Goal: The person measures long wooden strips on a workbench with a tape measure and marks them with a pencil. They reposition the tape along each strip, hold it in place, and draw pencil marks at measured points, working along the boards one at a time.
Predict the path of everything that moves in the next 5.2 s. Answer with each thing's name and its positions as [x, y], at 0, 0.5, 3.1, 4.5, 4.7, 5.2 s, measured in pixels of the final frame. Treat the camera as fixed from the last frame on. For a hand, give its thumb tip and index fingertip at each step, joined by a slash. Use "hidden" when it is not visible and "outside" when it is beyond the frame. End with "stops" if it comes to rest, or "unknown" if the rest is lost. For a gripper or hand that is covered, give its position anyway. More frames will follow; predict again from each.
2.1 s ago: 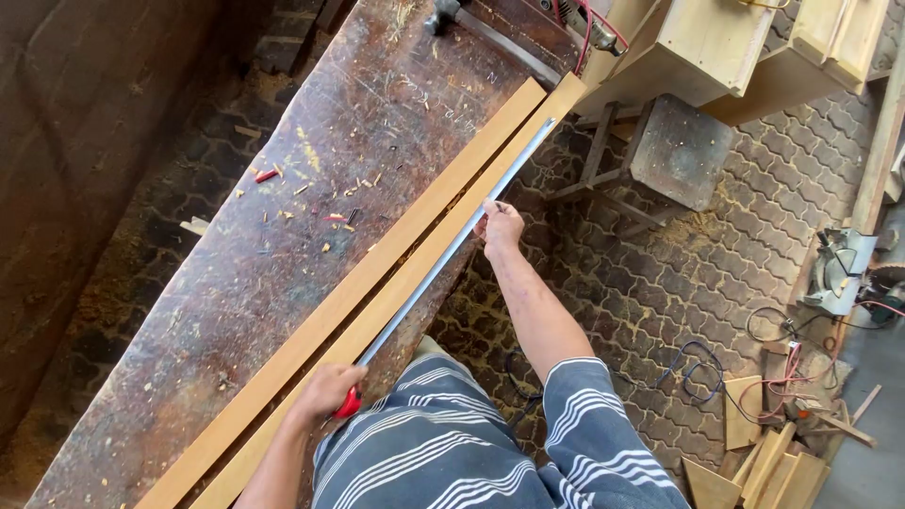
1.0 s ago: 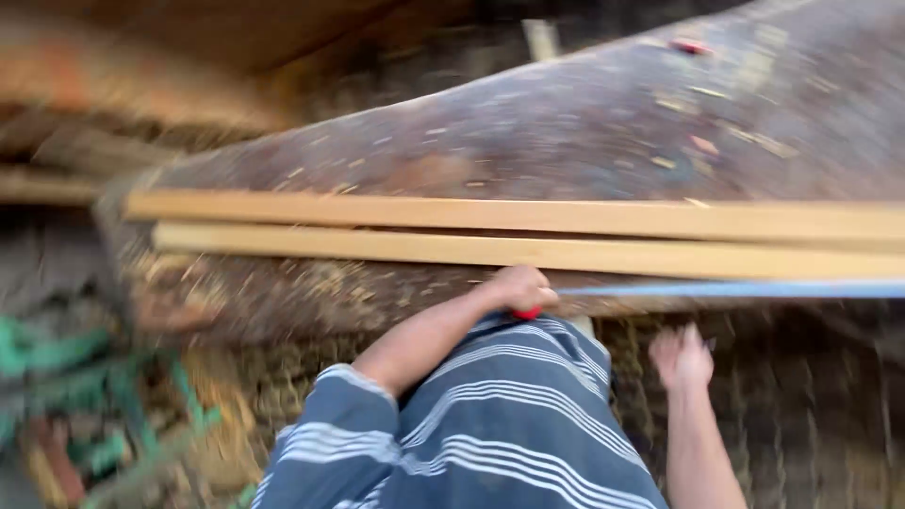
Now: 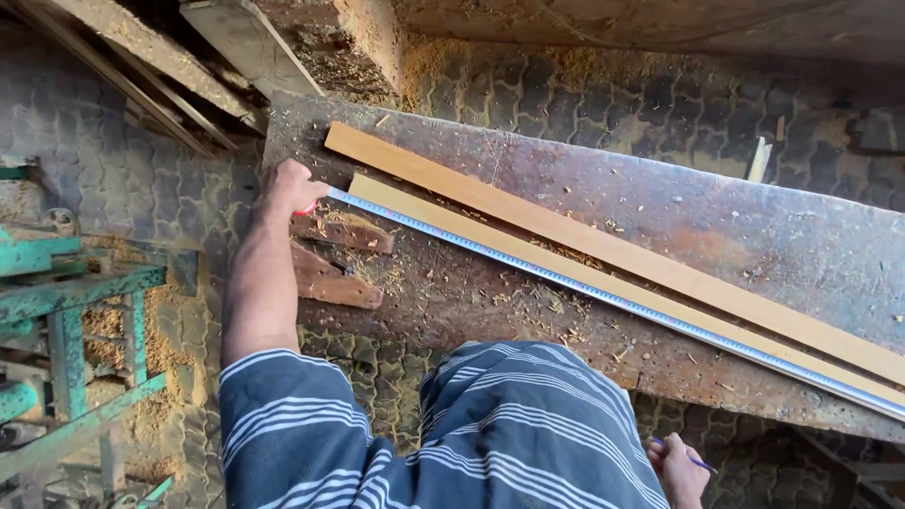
red tape measure: [305, 206] [313, 192] [304, 215] [378, 264] stops
blue pencil: [687, 457] [680, 476] [752, 360] [733, 356] stops
left hand: [327, 191]/[312, 183] [334, 179]/[318, 169] [302, 189]/[284, 190] [387, 248]/[375, 255] [388, 245]/[374, 252] [393, 250]/[376, 243]
right hand: [671, 434]/[662, 440] [660, 453]/[647, 462] [715, 340]/[712, 339] stops

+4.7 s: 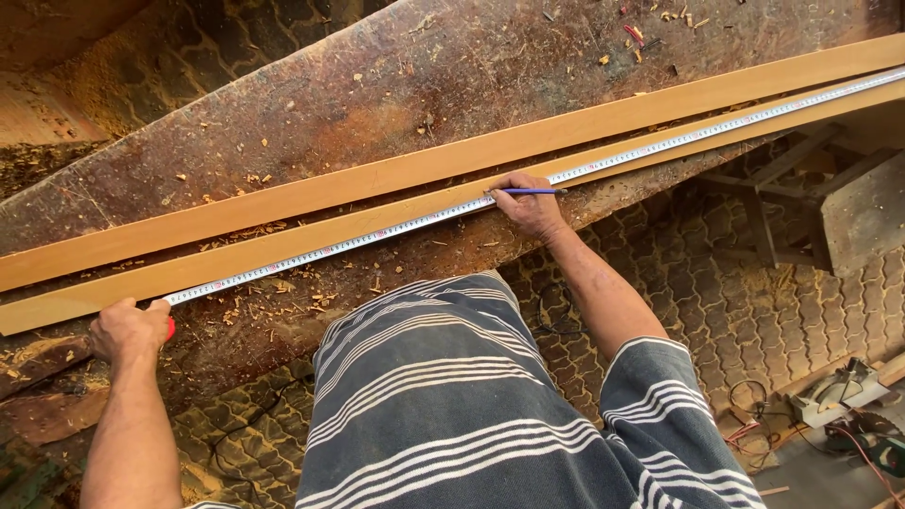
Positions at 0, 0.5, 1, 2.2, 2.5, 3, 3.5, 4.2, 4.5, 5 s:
red tape measure: [167, 325] [169, 326] [264, 367] [304, 359] [333, 344] [361, 335] [370, 302] [403, 254] [407, 251] [415, 249]
blue pencil: [529, 191] [527, 188] [560, 223] [519, 309] [520, 313] [585, 234] [575, 196] [563, 203] stops
left hand: [167, 304]/[152, 320] [169, 306]/[152, 311] [290, 335]/[279, 357] [326, 343]/[313, 354] [354, 331]/[344, 340] [390, 303]/[371, 327] [394, 271]/[372, 294] [423, 231]/[400, 259] [425, 228]/[404, 257] [437, 225]/[412, 252]
right hand: [493, 192]/[497, 191] [494, 192]/[497, 190] [542, 200]/[539, 192] [505, 289]/[502, 281] [502, 298]/[504, 291] [570, 223]/[580, 204] [559, 200]/[562, 183] [546, 204]/[549, 192] stops

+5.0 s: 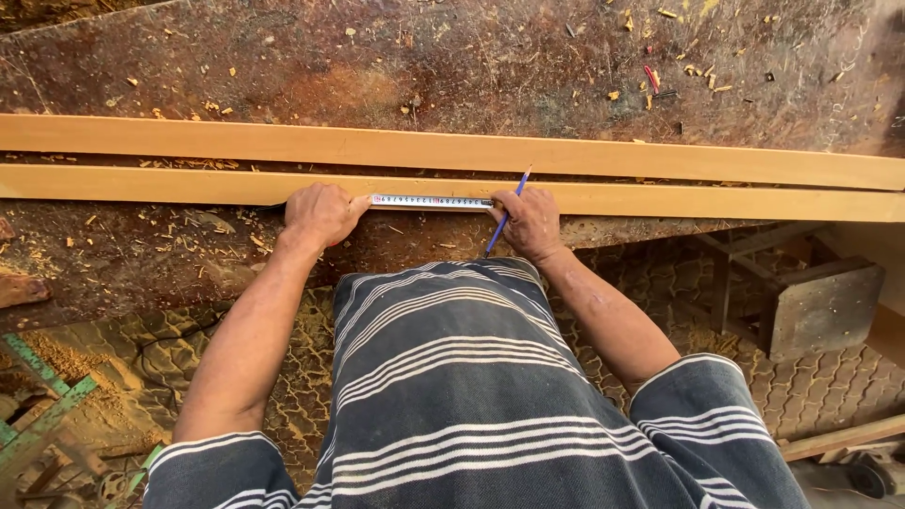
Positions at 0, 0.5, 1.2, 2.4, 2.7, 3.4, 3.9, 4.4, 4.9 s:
blue pencil: [508, 212] [510, 212] [505, 216] [508, 213] [508, 213] [509, 213] [511, 212] [513, 212] [545, 250]
right hand: [490, 212]/[495, 201] [492, 213]/[498, 203] [488, 214]/[494, 203] [491, 213]/[495, 201] [491, 213]/[497, 202] [492, 212]/[499, 201] [494, 211]/[500, 202] [497, 211]/[502, 201] [521, 220]/[519, 200]

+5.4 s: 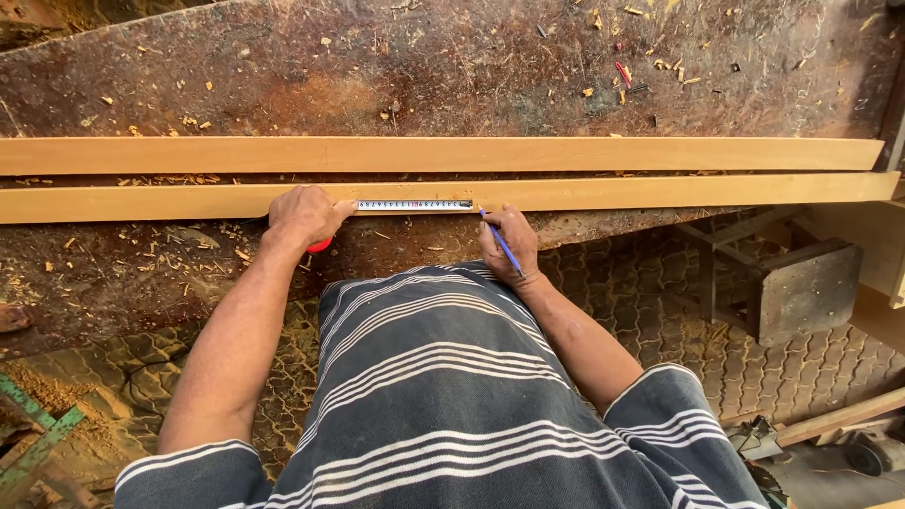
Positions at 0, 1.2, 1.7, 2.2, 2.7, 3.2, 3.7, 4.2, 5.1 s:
blue pencil: [503, 246] [497, 245] [509, 250] [456, 220] stops
right hand: [484, 223]/[486, 217] [479, 221]/[479, 217] [486, 219]/[486, 216] [426, 211]/[422, 206] [423, 210]/[420, 205] [423, 209]/[421, 206] [423, 208]/[422, 205] [426, 206]/[428, 203] [426, 203]/[421, 199]

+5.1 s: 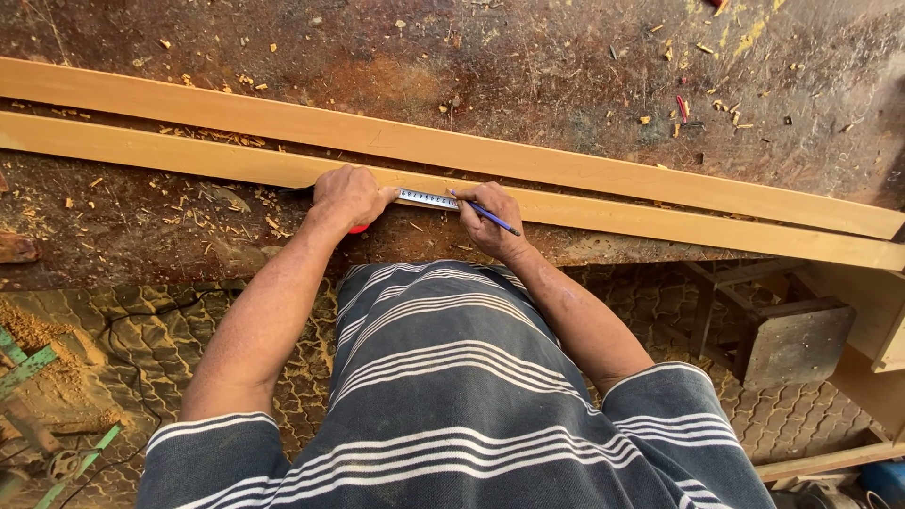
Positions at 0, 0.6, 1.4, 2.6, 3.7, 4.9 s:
red tape measure: [359, 223] [360, 221] [347, 228] [376, 345] [521, 336] [526, 331]
blue pencil: [489, 216] [488, 215] [602, 256] [554, 348] [644, 311] [708, 266]
left hand: [399, 195]/[365, 197] [400, 193]/[367, 200] [390, 199]/[352, 206] [418, 324]/[388, 330] [553, 327]/[516, 336] [555, 317]/[527, 333]
right hand: [464, 201]/[459, 196] [462, 204]/[459, 199] [584, 229]/[583, 223] [538, 329]/[535, 320] [630, 303]/[631, 295] [684, 273]/[700, 246]

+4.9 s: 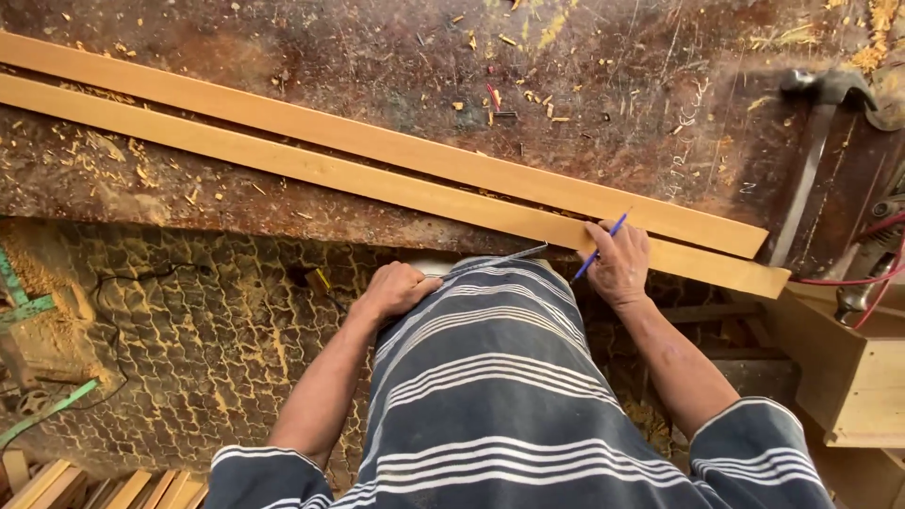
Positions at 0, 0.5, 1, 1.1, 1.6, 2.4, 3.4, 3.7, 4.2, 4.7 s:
red tape measure: [413, 294] [393, 288] [404, 275] [404, 275] [410, 270] [430, 263] [427, 269] [381, 278] [390, 283] [434, 272]
blue pencil: [600, 246] [590, 263] [604, 272] [601, 271] [604, 267] [635, 265] [634, 269] [637, 266] [632, 264] [640, 264]
left hand: [441, 283]/[417, 298] [421, 264]/[400, 283] [441, 251]/[410, 268] [439, 248]/[411, 262] [448, 248]/[418, 264] [467, 240]/[440, 257] [462, 247]/[432, 262] [415, 252]/[382, 270] [426, 255]/[398, 274] [473, 249]/[451, 263]
right hand: [581, 254]/[589, 224] [574, 261]/[586, 237] [586, 270]/[608, 246] [584, 264]/[607, 241] [584, 264]/[612, 242] [611, 262]/[636, 241] stops

